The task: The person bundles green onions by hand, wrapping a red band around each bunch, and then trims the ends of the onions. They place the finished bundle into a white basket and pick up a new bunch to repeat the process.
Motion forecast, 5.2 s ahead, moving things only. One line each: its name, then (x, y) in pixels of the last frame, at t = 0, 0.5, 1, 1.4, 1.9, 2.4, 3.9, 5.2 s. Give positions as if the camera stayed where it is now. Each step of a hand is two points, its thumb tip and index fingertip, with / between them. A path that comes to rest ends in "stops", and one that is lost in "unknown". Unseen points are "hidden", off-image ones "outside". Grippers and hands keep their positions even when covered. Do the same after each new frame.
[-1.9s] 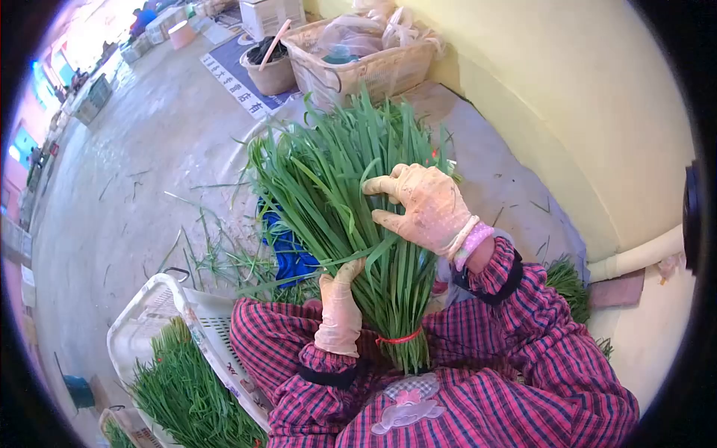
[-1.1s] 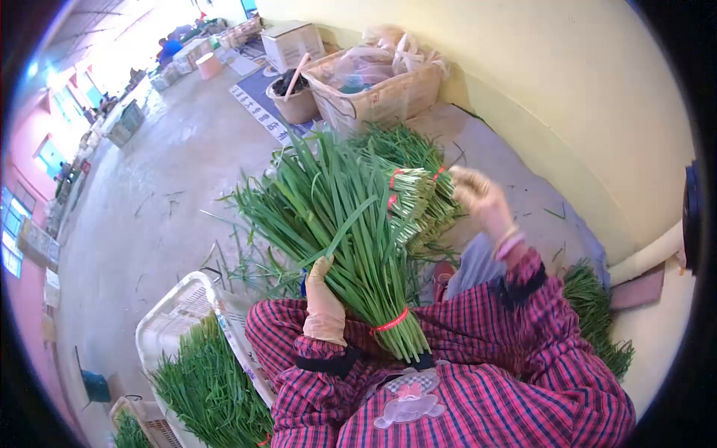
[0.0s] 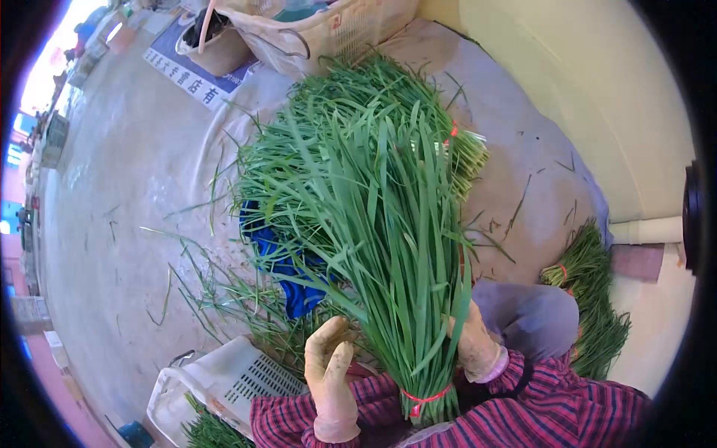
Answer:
bunch of green onions with red band: (401, 269) (398, 314) (384, 331) (380, 340) (389, 342) (391, 338) (427, 342) (409, 359)
left hand: (341, 346)/(329, 320) (368, 379)/(388, 348) (378, 385)/(384, 349) (381, 392)/(384, 352) (385, 393)/(389, 353) (387, 390)/(392, 351) (420, 387)/(411, 362) (399, 396)/(387, 364)
right hand: (433, 317)/(434, 280) (458, 382)/(464, 320) (397, 425)/(416, 378) (397, 391)/(409, 350) (423, 392)/(415, 362) (416, 397)/(415, 341) (583, 274)/(575, 249) (546, 279)/(526, 227)

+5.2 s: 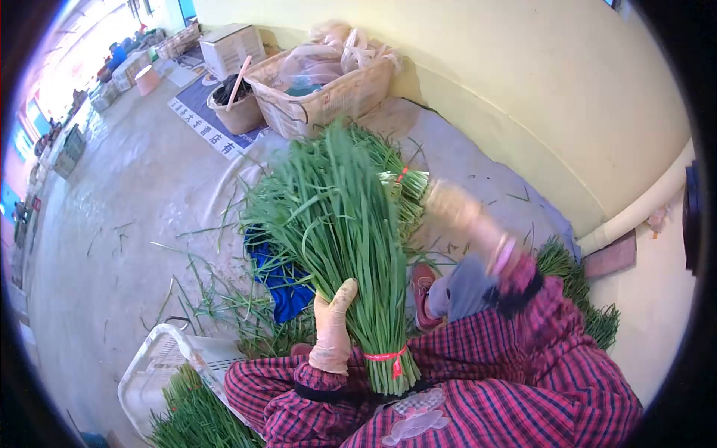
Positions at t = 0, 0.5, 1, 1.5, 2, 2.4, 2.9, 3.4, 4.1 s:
bunch of green onions with red band: (356, 252) (376, 257) (369, 268) (362, 268) (358, 267) (342, 267) (380, 243) (337, 248) (360, 243)
left hand: (352, 282)/(344, 266) (344, 286)/(339, 275) (357, 289)/(351, 276) (368, 290)/(359, 275) (362, 292)/(354, 277) (335, 282)/(328, 269) (327, 285)/(342, 289) (331, 276)/(328, 265) (347, 277)/(341, 265)
right hand: (437, 198)/(428, 186) (405, 261)/(405, 244) (401, 261)/(408, 234) (359, 246)/(356, 240) (357, 243)/(360, 244) (424, 257)/(418, 225) (409, 276)/(403, 252) (364, 264)/(381, 224) (385, 251)/(393, 225)

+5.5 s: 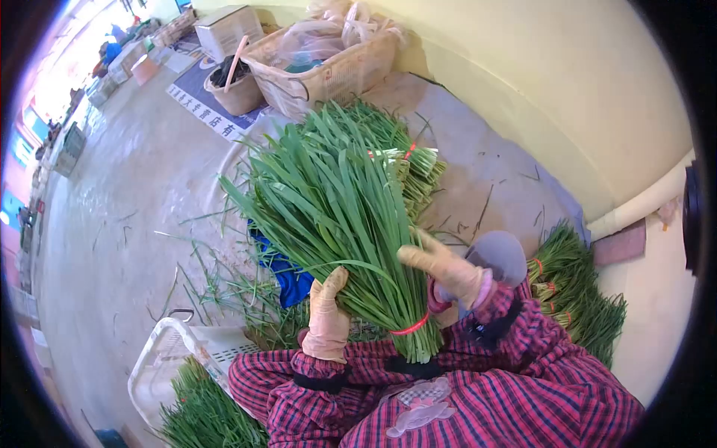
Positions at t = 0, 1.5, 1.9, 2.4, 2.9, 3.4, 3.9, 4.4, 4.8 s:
bunch of green onions with red band: (358, 237) (366, 242) (342, 244) (389, 226) (332, 233) (356, 217) (350, 219) (324, 235) (308, 245)
left hand: (342, 271)/(340, 253) (351, 286)/(353, 266) (328, 267)/(338, 249) (331, 310)/(354, 309) (346, 266)/(347, 247) (348, 270)/(336, 251) (363, 275)/(352, 252) (319, 272)/(298, 249) (310, 265)/(288, 243)
right hand: (399, 248)/(397, 227) (395, 210)/(410, 176) (379, 319)/(400, 244) (431, 267)/(410, 253) (388, 295)/(391, 228) (396, 254)/(393, 237) (390, 268)/(387, 245) (371, 318)/(362, 272) (343, 278)/(329, 211)

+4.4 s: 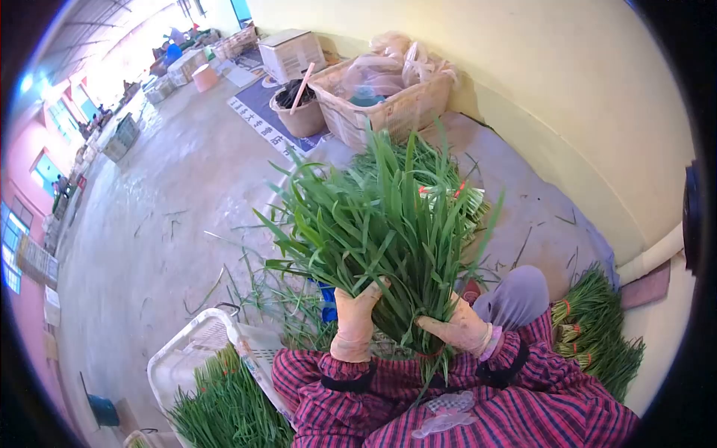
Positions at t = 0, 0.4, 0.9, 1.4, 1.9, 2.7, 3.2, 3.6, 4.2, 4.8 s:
bunch of green onions with red band: (390, 252) (375, 258) (374, 280) (376, 281) (381, 257) (343, 270) (409, 304) (400, 362) (392, 344) (393, 376)
left hand: (382, 281)/(367, 261) (375, 275)/(358, 255) (373, 279)/(358, 256) (377, 275)/(360, 254) (373, 283)/(364, 266) (294, 269)/(321, 247) (349, 346)/(276, 321) (448, 391)/(449, 348) (360, 383)/(285, 309) (426, 389)/(391, 355)
right hand: (418, 327)/(416, 287) (415, 277)/(417, 225) (351, 261)/(341, 233) (353, 259)/(354, 243) (437, 167)/(435, 166) (448, 337)/(434, 295) (488, 308)/(452, 339) (473, 352)/(448, 351) (410, 370)/(381, 312) (428, 401)/(394, 338)

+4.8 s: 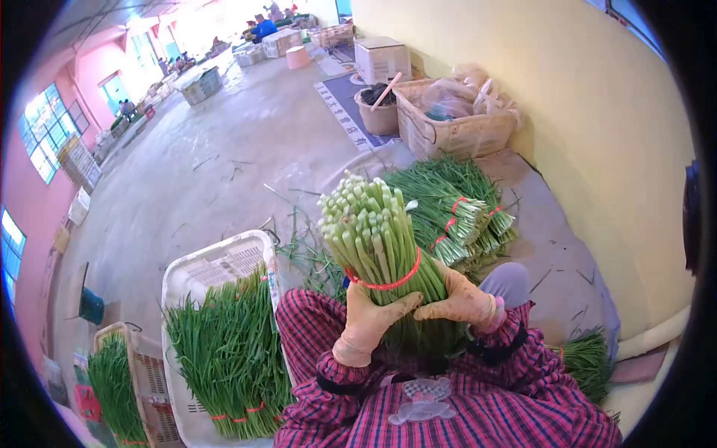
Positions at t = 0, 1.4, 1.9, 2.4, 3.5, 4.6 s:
bunch of green onions with red band: (398, 280) (404, 272) (411, 274) (410, 268) (411, 267) (404, 258)
single green onion stalk: hidden hidden hidden hidden (423, 249) (496, 185)
left hand: (420, 297)/(402, 261) (424, 295)/(400, 260) (426, 297)/(403, 260) (420, 296)/(397, 258) (419, 289)/(397, 259) (408, 281)/(386, 250)
right hand: (417, 315)/(407, 255) (423, 246)/(414, 227) (430, 249)/(428, 239) (429, 236)/(431, 230) (424, 255)/(420, 242) (552, 131)/(549, 122)

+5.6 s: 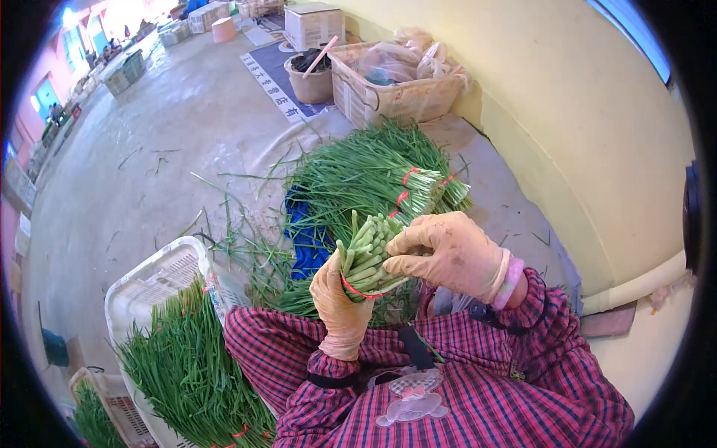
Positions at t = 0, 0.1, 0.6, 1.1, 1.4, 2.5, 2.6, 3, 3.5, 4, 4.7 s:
bunch of green onions with red band: (370, 267) (371, 267) (375, 269) (372, 268) (374, 269) (378, 267) (380, 271) (377, 263) (345, 258) (359, 268) (366, 272)
left hand: (375, 282)/(339, 249) (374, 283)/(341, 249) (380, 285)/(345, 250) (372, 282)/(339, 252) (373, 282)/(346, 252) (381, 282)/(352, 250) (383, 283)/(356, 249) (380, 280)/(344, 246) (373, 281)/(332, 253) (387, 286)/(353, 250) (365, 276)/(362, 250)
right hand: (393, 266)/(392, 255) (394, 266)/(394, 262) (398, 256)/(398, 259) (393, 268)/(392, 269) (403, 267)/(407, 261) (414, 257)/(398, 230) (392, 256)/(380, 239) (464, 188)/(455, 186) (465, 231)/(456, 201) (398, 259)/(388, 247) (411, 250)/(412, 250)

